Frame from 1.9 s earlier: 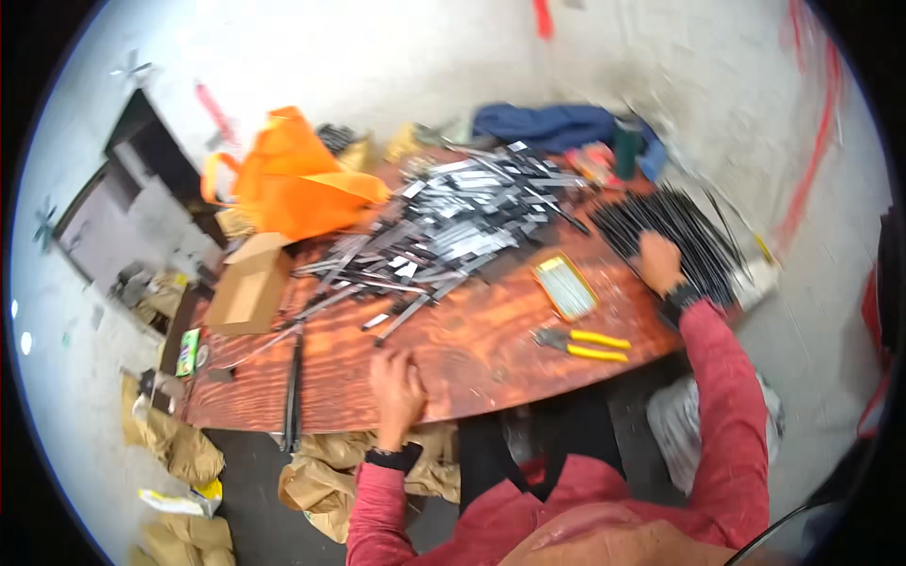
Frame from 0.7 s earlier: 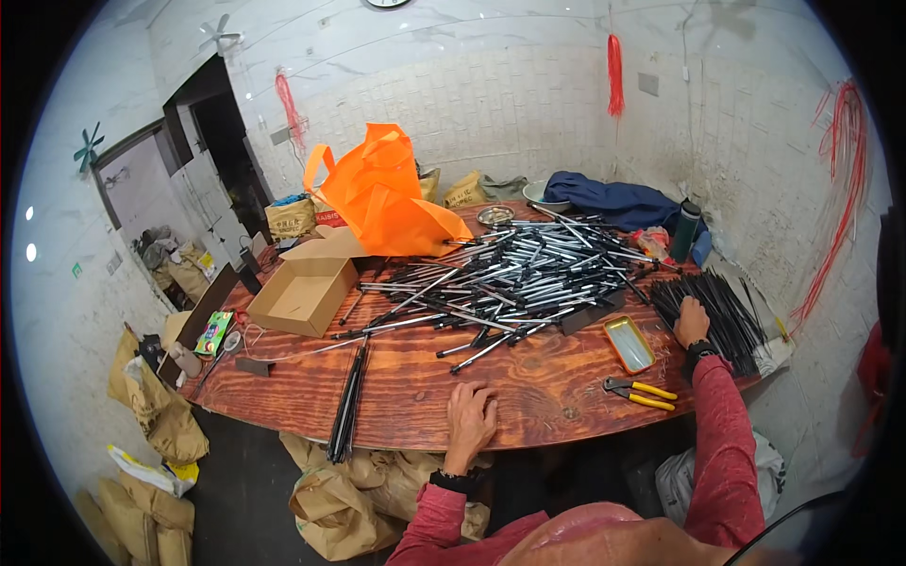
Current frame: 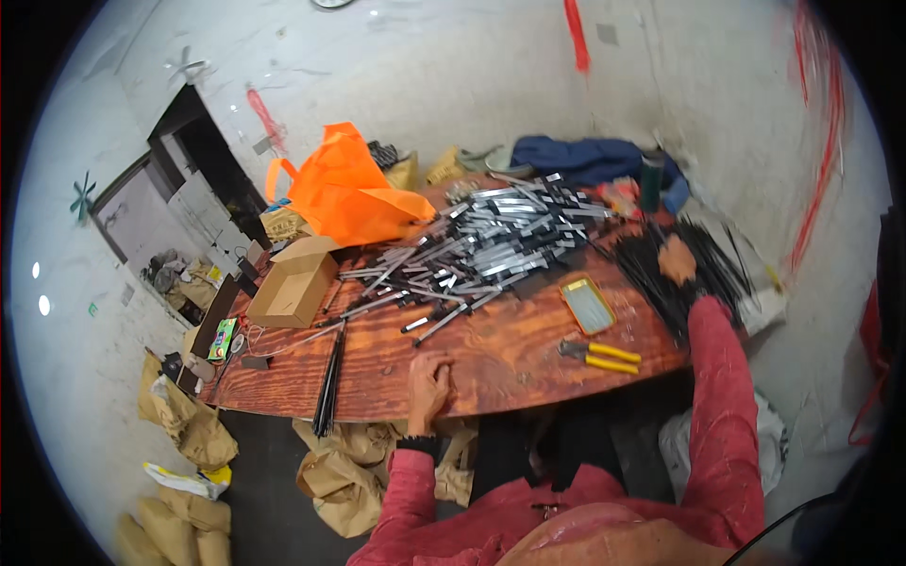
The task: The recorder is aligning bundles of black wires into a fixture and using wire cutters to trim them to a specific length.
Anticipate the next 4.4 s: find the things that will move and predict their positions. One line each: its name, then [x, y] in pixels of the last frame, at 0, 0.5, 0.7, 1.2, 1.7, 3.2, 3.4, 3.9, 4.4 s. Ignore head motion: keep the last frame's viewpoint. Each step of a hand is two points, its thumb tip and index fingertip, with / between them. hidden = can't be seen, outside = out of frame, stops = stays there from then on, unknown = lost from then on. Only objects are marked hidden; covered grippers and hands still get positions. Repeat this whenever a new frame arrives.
bundle of thin black rods: [668, 255] [652, 223] [670, 225] [638, 240] [647, 259] [616, 227] [577, 252] [471, 315] [464, 321]
left hand: [446, 367]/[449, 361] [438, 365]/[441, 360] [440, 367]/[443, 362] [433, 363]/[436, 359] [442, 371]/[445, 367] [563, 261]/[528, 212] [574, 236]/[574, 206] [496, 337]/[493, 317] [483, 339]/[484, 337]
right hand: [662, 245]/[667, 247] [647, 236]/[655, 242] [656, 231]/[664, 236] [634, 252]/[646, 250] [655, 257]/[661, 253] [611, 238]/[603, 239] [584, 261]/[565, 230] [482, 354]/[478, 342] [477, 356]/[475, 351]

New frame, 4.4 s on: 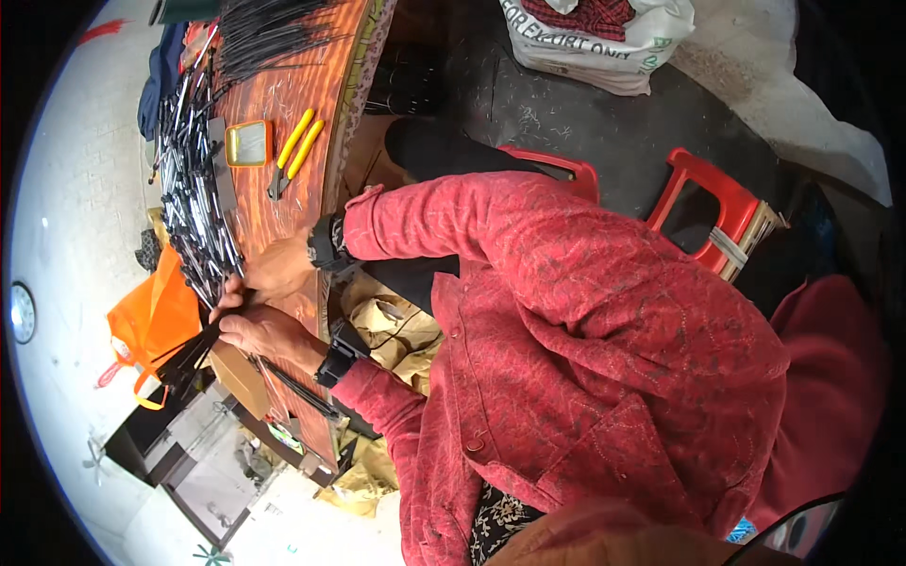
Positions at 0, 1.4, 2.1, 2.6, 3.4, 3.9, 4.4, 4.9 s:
bundle of thin black rods: [211, 333] [239, 308] [334, 269] [337, 262] [309, 274] [304, 301] [300, 299] [318, 294]
left hand: [220, 333]/[230, 311] [270, 290]/[277, 281] [342, 277]/[356, 249] [344, 281]/[354, 254] [316, 296]/[317, 277] [267, 313]/[263, 289] [281, 302]/[278, 278] [291, 296]/[285, 270]
right hand: [251, 315]/[257, 299] [300, 283]/[294, 274] [385, 272]/[421, 280] [385, 270]/[426, 271] [376, 267]/[412, 271] [388, 290]/[408, 281] [323, 305]/[333, 293] [316, 291]/[325, 285]

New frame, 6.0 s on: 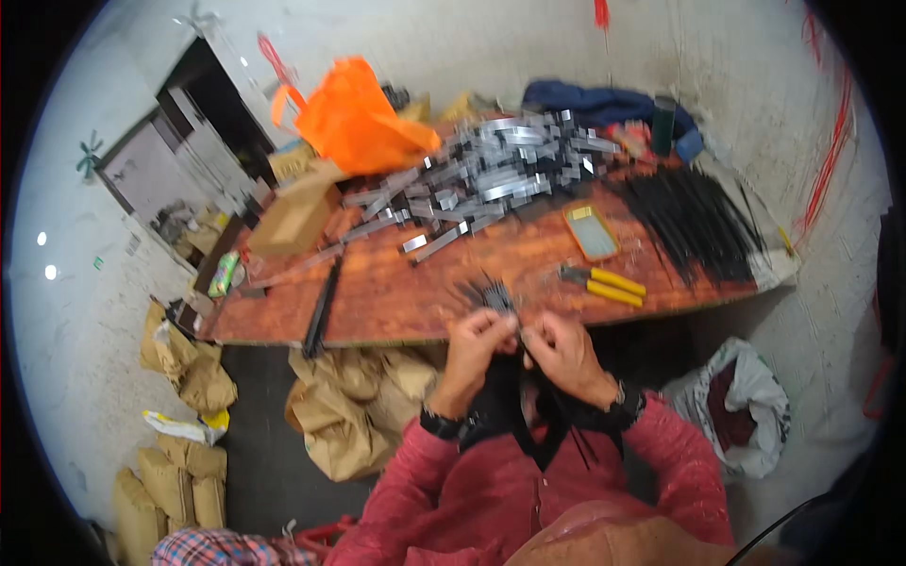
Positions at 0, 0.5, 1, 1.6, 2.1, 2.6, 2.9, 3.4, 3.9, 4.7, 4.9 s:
bundle of thin black rods: [521, 347] [519, 347] [514, 337] [519, 340] [517, 343] [515, 344] [522, 348] [528, 320] [505, 314] [490, 322] [490, 322]
left hand: [511, 319]/[511, 328] [505, 319]/[509, 323] [505, 317]/[508, 319] [508, 322]/[511, 324] [509, 324]/[510, 330] [474, 294]/[478, 286] [526, 316]/[543, 305] [455, 335]/[474, 302] [521, 349]/[527, 326] [492, 297]/[515, 283] [489, 304]/[510, 284]
right hand: [529, 333]/[536, 341] [521, 335]/[528, 340] [521, 331]/[526, 334] [530, 336]/[535, 337] [527, 341]/[530, 343] [522, 354]/[517, 366] [520, 351]/[512, 367] [532, 324]/[523, 340] [522, 311]/[511, 336] [524, 363]/[520, 355] [515, 319]/[517, 298]

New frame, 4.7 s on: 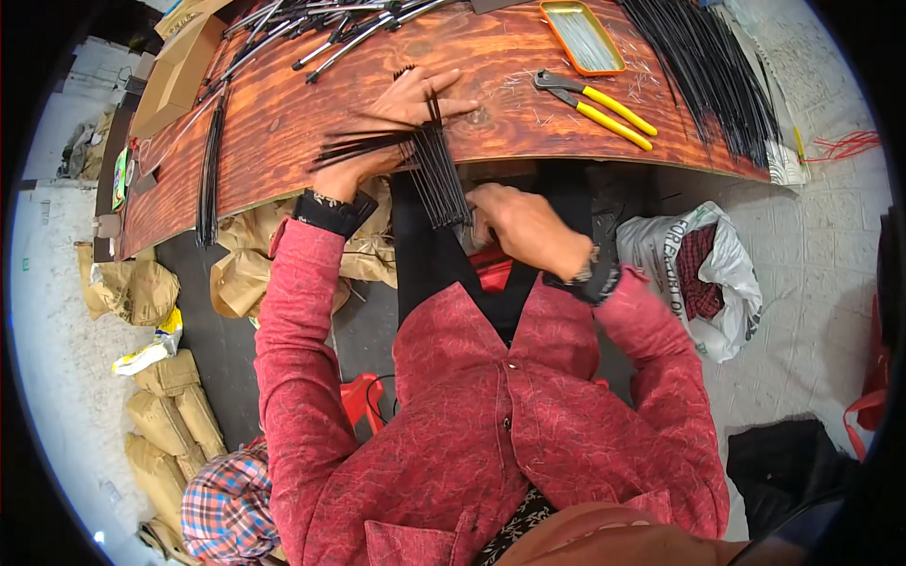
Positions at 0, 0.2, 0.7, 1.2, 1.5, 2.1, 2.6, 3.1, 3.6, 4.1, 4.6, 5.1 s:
bundle of thin black rods: [432, 156] [432, 155] [440, 161] [467, 122] [471, 111] [464, 130] [468, 131] [467, 134] [467, 143] [466, 135] [469, 129] [468, 127]
left hand: [434, 119]/[469, 99] [430, 129]/[462, 101] [433, 141]/[447, 94] [445, 90]/[462, 47] [448, 72]/[463, 50] [445, 88]/[453, 69] [459, 84]/[466, 62] [460, 95]/[488, 79] [464, 107]/[496, 93] [459, 99]/[486, 88] stops
right hand: [483, 212]/[477, 200] [472, 155]/[475, 123] [404, 146]/[391, 121] [446, 97]/[450, 84] [451, 86]/[451, 72] [457, 109]/[455, 97] [457, 110]/[460, 99] [455, 109]/[455, 95] [459, 112]/[464, 97] [459, 116]/[465, 97] [586, 37]/[596, 38] [590, 33]/[598, 34]

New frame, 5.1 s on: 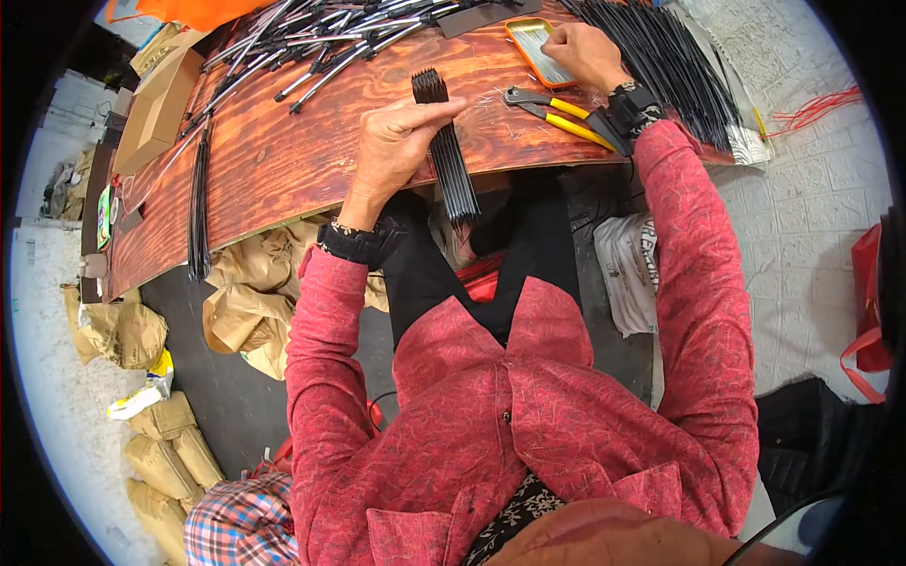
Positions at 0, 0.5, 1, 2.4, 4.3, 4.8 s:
thin silver wire: [544, 50] [542, 54] [466, 73] [454, 77] [441, 76] [439, 74]
right hand: [549, 48]/[557, 48] [548, 57]/[545, 52] [494, 74]/[476, 68] [490, 79]/[468, 71] [485, 75]/[451, 66] [489, 69]/[456, 62]

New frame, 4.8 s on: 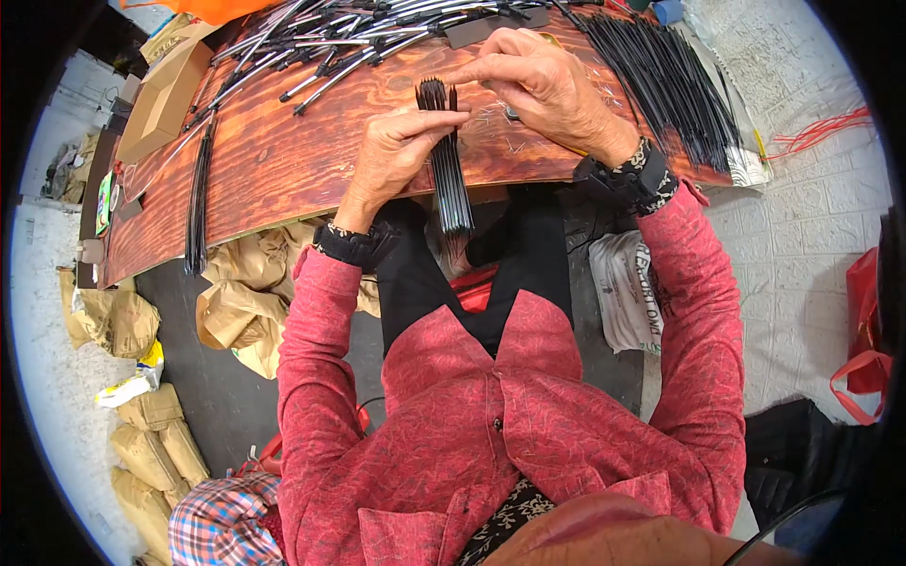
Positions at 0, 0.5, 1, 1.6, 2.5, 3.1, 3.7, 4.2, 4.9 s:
bundle of thin black rods: [446, 157] [446, 158] [447, 159] [447, 157] [447, 158] [448, 158] [450, 162] [450, 161] [452, 179]
left hand: [445, 130]/[463, 116] [447, 128]/[464, 114] [447, 126]/[462, 112] [447, 127]/[465, 114] [443, 128]/[464, 114] [449, 127]/[469, 112] [449, 128]/[471, 114] [452, 127]/[472, 115] [461, 148]/[477, 139]
right hand: [495, 82]/[462, 73] [494, 81]/[464, 70] [484, 87]/[462, 73] [489, 82]/[467, 71] [482, 89]/[466, 78] [482, 89]/[467, 77] [477, 86]/[462, 75] [479, 88]/[460, 75] [442, 101]/[439, 89]

